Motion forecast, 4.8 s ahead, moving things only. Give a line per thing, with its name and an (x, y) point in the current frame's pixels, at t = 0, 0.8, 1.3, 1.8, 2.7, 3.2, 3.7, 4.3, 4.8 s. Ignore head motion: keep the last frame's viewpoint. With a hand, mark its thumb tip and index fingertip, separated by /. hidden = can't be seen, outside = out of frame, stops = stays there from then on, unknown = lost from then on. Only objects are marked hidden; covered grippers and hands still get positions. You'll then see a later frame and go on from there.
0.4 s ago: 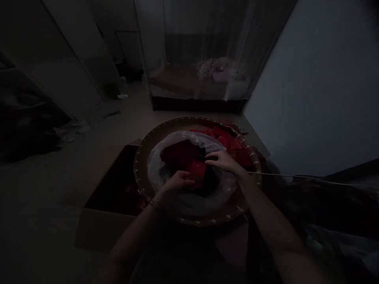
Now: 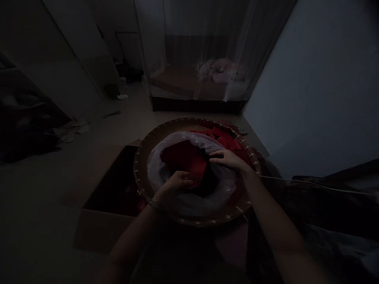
black corded heat sealer: (214, 157) (211, 159) (213, 172) (213, 178) stops
red foil packet: (198, 171) (197, 173) (191, 164) (193, 172) (145, 150) hidden hidden hidden hidden
left hand: (196, 183)/(197, 180) (196, 184)/(197, 179) (192, 175)/(192, 171) (194, 165)/(193, 161) (164, 152)/(168, 147) (179, 161)/(178, 158) (189, 165)/(189, 162) (187, 167)/(187, 164) (187, 167)/(186, 164)
right hand: (209, 161)/(208, 157) (205, 163)/(204, 159) (213, 180)/(210, 171) (196, 162)/(199, 165) (200, 160)/(199, 161) (192, 168)/(192, 164) (200, 155)/(197, 149) (199, 157)/(196, 150) (197, 159)/(194, 151)

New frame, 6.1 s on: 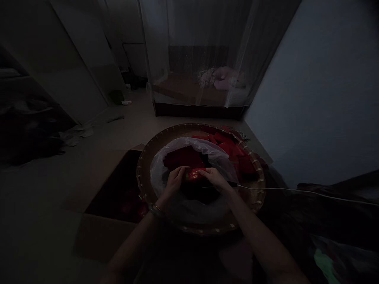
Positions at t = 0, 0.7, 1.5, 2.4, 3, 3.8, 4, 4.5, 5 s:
red foil packet: (194, 174) (193, 174) (192, 174) (183, 172) (182, 172) (188, 173) stops
left hand: (184, 168)/(189, 168) (180, 165)/(187, 167) (189, 179)/(189, 170) (186, 174)/(183, 166) (184, 172)/(179, 164) (187, 177)/(184, 167) stops
right hand: (197, 170)/(195, 173) (198, 169)/(192, 174) (202, 164)/(196, 167) (190, 194)/(180, 189) (197, 175)/(194, 168) (194, 166)/(193, 155) (195, 167)/(190, 158) (195, 169)/(188, 164) (193, 170)/(186, 167)

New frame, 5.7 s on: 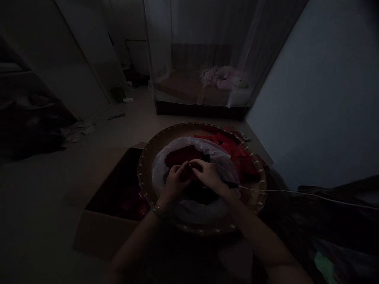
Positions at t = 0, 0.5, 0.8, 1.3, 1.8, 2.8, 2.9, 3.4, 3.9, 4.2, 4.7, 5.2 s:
red foil packet: (188, 173) (185, 173) (186, 173) (186, 173) (186, 174) (196, 177) (196, 177) (197, 175) (198, 177) (201, 177) (198, 176) (198, 176)
left hand: (188, 178)/(187, 162) (188, 177)/(183, 160) (189, 179)/(182, 159) (189, 179)/(182, 160) (189, 179)/(182, 160) (198, 189)/(196, 183) (197, 190)/(195, 184) (200, 186)/(197, 180) (199, 188)/(199, 179) (201, 192)/(202, 180) (201, 189)/(199, 182) (201, 188)/(199, 181)
right hand: (194, 168)/(189, 163) (186, 170)/(188, 169) (192, 168)/(192, 168) (190, 170)/(189, 169) (190, 170)/(190, 168) (195, 163)/(198, 167) (196, 163)/(199, 168) (203, 161)/(200, 164) (208, 170)/(202, 170) (205, 182)/(205, 183) (207, 169)/(202, 169) (205, 170)/(202, 169)

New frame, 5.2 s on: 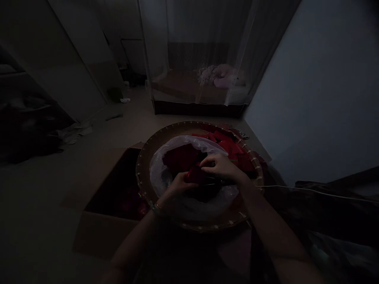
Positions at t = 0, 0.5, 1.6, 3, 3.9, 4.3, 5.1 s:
black corded heat sealer: (217, 181) (217, 181) (217, 181) (222, 171) (213, 161) (214, 160) (213, 163)
left hand: (199, 186)/(197, 179) (199, 186)/(197, 179) (201, 191)/(199, 185) (193, 173)/(194, 171) (196, 173)/(200, 175) (197, 173)/(198, 175) (197, 174)/(195, 175)
right hand: (202, 168)/(200, 167) (202, 168)/(199, 165) (196, 164)/(197, 164) (221, 179)/(218, 168) (207, 165)/(205, 162) (208, 164)/(207, 161) (208, 168)/(206, 164)

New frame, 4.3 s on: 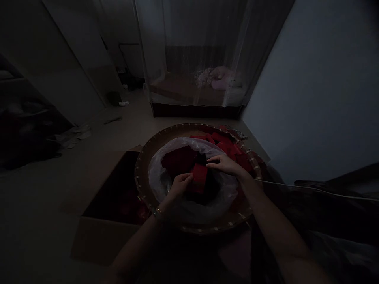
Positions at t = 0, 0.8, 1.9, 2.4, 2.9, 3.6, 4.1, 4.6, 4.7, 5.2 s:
black corded heat sealer: (212, 162) (211, 165) (208, 165) (208, 166) (209, 172) (217, 184) stops
red foil packet: (199, 177) (198, 180) (195, 179) (194, 180) (195, 181) (195, 176) (192, 178) (143, 164) hidden hidden
left hand: (196, 175)/(197, 177) (195, 176)/(194, 177) (198, 164)/(196, 162) (198, 170)/(194, 159) (197, 173)/(191, 159) (190, 167)/(189, 163) (193, 166)/(193, 168) (157, 158)/(164, 151) (167, 159)/(172, 153) (186, 171)/(189, 165)
right hand: (206, 166)/(205, 162) (206, 170)/(204, 166) (205, 172)/(202, 168) (205, 171)/(203, 169) (207, 179)/(203, 172) (219, 193)/(213, 185) (195, 166)/(197, 170) (207, 162)/(206, 162) (205, 168)/(206, 165) (196, 170)/(198, 167)

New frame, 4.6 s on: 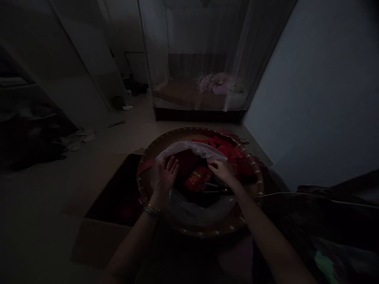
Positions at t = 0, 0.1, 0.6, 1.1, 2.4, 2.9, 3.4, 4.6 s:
left hand: (159, 160)/(166, 154) (169, 161)/(173, 156) (187, 173)/(190, 168) (186, 173)/(187, 166) (186, 174)/(188, 165) (187, 173)/(189, 168) (183, 175)/(185, 172) (184, 177)/(183, 164)
right hand: (208, 165)/(207, 165) (206, 172)/(207, 168) (197, 173)/(199, 170) (201, 165)/(199, 160) (194, 171)/(187, 164) (196, 170)/(195, 172) (202, 169)/(203, 171) (200, 171)/(195, 175)

